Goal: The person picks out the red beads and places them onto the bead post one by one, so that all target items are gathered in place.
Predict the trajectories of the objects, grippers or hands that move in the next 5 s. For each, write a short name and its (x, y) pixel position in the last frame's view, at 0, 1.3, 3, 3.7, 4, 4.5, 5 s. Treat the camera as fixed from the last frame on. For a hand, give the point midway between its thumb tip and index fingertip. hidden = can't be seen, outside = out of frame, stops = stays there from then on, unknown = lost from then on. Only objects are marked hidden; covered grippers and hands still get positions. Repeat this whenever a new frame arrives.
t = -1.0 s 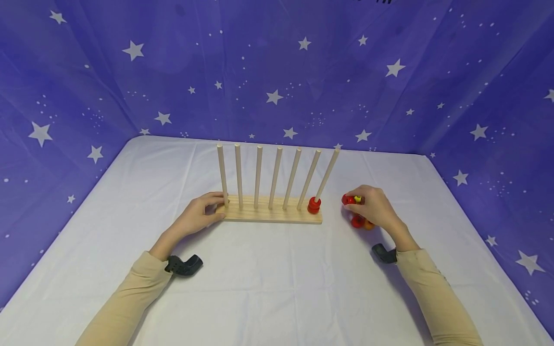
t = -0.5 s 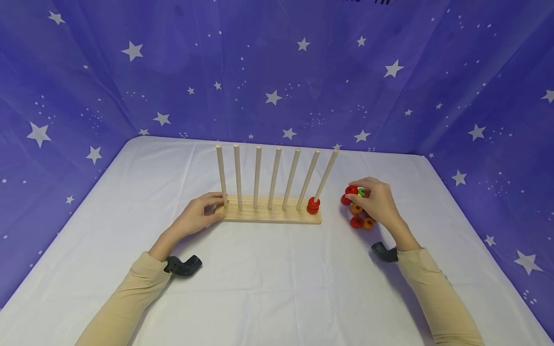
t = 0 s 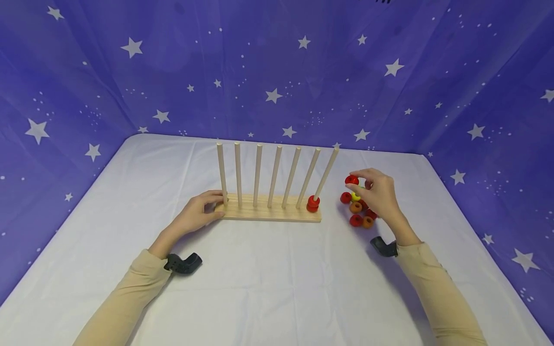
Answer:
red wooden bead: (351, 181) (351, 152) (336, 151) (334, 157) (332, 159) (329, 168) (326, 174)
right hand: (349, 180) (350, 150) (335, 148) (334, 152) (332, 155) (328, 165) (326, 172)

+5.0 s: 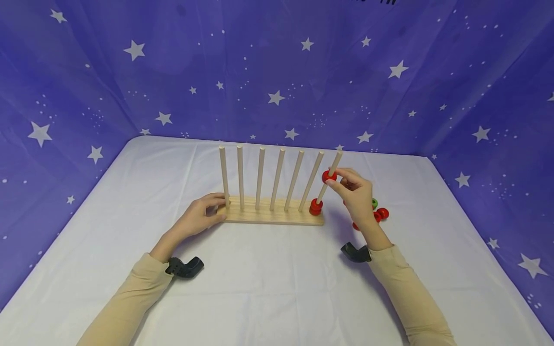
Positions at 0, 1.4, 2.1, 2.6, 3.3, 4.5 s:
red wooden bead: (329, 177) (326, 183) (322, 192) (320, 197) stops
right hand: (329, 175) (326, 183) (321, 193) (319, 197) (319, 201) (341, 192)

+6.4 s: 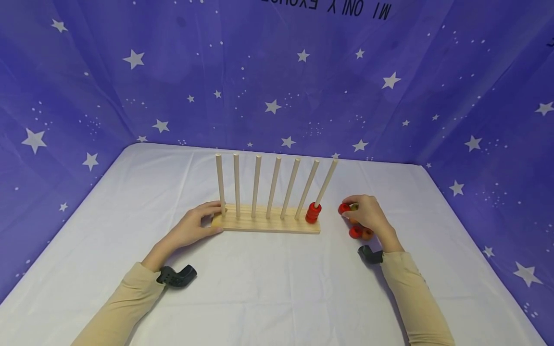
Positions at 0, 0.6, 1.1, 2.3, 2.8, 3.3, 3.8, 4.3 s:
red wooden bead: (344, 209) (343, 198) (345, 192) (347, 168) (345, 157) (338, 158) stops
right hand: (343, 209) (342, 198) (343, 192) (345, 167) (343, 156) (336, 157) stops

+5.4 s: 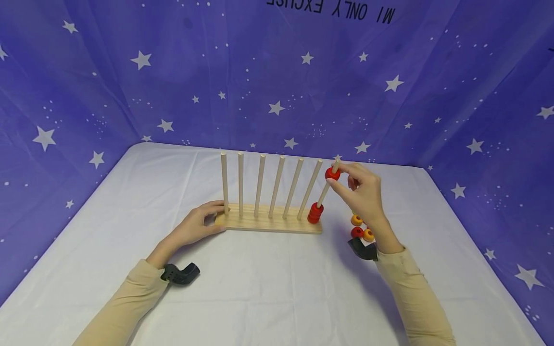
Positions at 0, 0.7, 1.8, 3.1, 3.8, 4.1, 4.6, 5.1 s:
red wooden bead: (332, 174) (327, 186) (321, 200) stops
right hand: (330, 174) (325, 186) (319, 203) (329, 208) (356, 222) (357, 230) stops

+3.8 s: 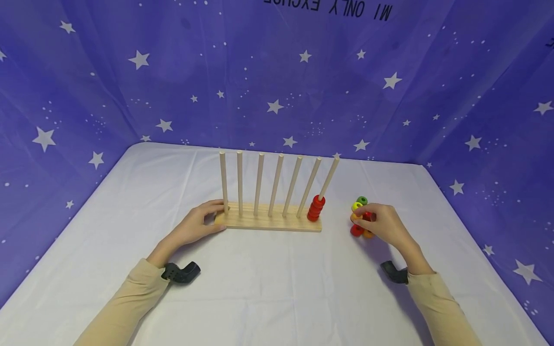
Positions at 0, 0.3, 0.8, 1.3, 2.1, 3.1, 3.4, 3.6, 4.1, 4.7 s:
red wooden bead: (357, 231) (357, 231) (357, 230) (354, 228) (353, 226) (353, 206) (353, 198) (353, 193) (353, 165) (340, 157)
right hand: (355, 219) (356, 227) (356, 231) (355, 229) (352, 227) (352, 207) (352, 200) (353, 194) (354, 165) (339, 157)

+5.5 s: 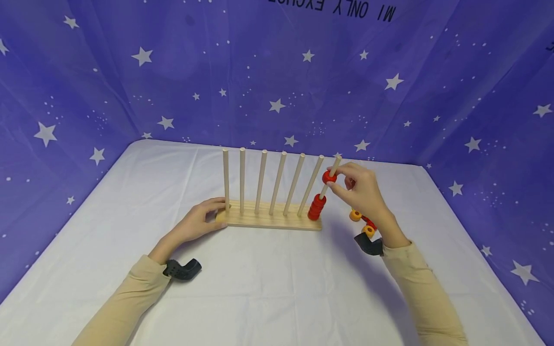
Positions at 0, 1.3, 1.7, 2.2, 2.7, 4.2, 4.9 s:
red wooden bead: (329, 177) (323, 193) stops
red wooden bead: (373, 223) (373, 223) (373, 223) (373, 223) (372, 224) (376, 214) (371, 205)
right hand: (327, 180) (341, 199) (362, 206) (375, 217) (375, 224) (375, 216) (371, 206)

